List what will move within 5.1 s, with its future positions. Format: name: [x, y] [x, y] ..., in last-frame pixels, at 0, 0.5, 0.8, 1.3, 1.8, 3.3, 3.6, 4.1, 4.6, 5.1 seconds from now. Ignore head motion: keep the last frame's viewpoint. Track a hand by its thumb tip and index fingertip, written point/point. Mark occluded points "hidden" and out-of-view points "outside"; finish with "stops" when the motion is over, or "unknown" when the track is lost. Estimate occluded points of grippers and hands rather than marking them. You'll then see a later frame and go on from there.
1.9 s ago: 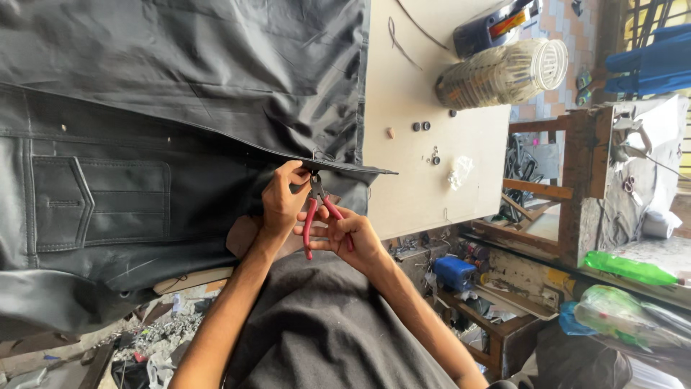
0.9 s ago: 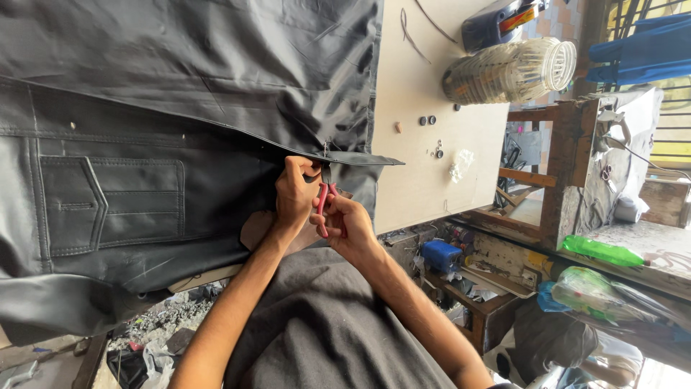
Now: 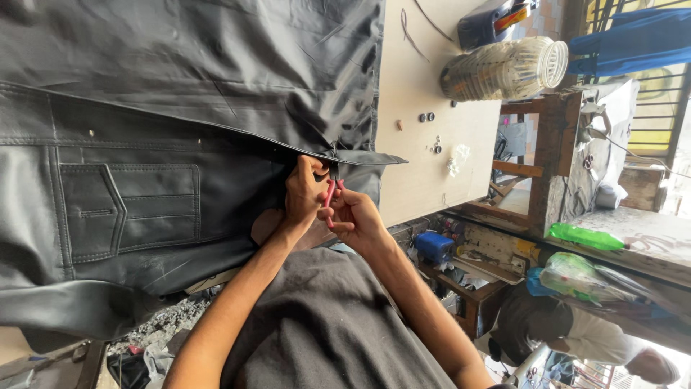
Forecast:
red-handled pliers: [334, 192] [340, 197] [346, 206] [348, 212] [347, 209] [419, 188] [408, 155] [411, 161] stops
needle and thread: [335, 148] [337, 156] [339, 162] [335, 167] [335, 164] hidden hidden hidden [321, 159] [333, 225]
left hand: [333, 168]/[318, 159] [329, 172]/[325, 165] [329, 176]/[324, 169] [318, 184]/[331, 163] [314, 175]/[320, 167] [317, 143]/[316, 114] [323, 150]/[313, 127] [313, 143]/[307, 140] [300, 166]/[301, 175] [264, 300]/[247, 315]
right hand: [338, 188]/[330, 192] [344, 203]/[345, 199] [349, 213]/[352, 210] [349, 217]/[345, 208] [343, 214]/[346, 207] [416, 203]/[409, 196] [400, 169]/[415, 152] [327, 152]/[335, 132] [320, 148]/[327, 132] [317, 148]/[327, 134]

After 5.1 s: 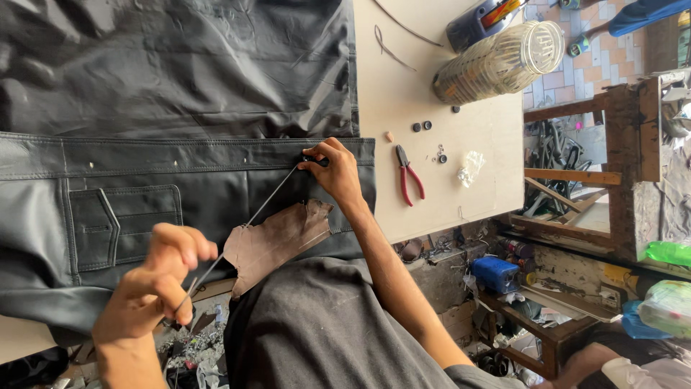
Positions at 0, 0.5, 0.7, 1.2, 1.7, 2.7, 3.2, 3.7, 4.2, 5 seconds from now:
needle and thread: [244, 228] [178, 270] [173, 277] [172, 265] [253, 246] [423, 207] [430, 220] stops
round black button: [308, 159] [309, 157] [309, 158] [312, 159] [316, 160] [316, 160] [323, 161] [329, 163] [332, 162] [313, 160]
left hand: [180, 301]/[172, 316] outside outside [193, 358]/[190, 365] [213, 365]/[211, 367] [326, 205]/[331, 199] [304, 165]/[303, 153] [310, 158]/[306, 147] [309, 160]/[306, 151] [299, 173]/[295, 142]
right hand: [298, 166]/[307, 152] [298, 166]/[308, 153] [300, 165]/[309, 154] [299, 165]/[305, 150] [287, 247]/[260, 258] [460, 220]/[450, 218] [363, 194]/[368, 176] [321, 170]/[321, 159] [325, 162]/[323, 155] [298, 168]/[301, 148]

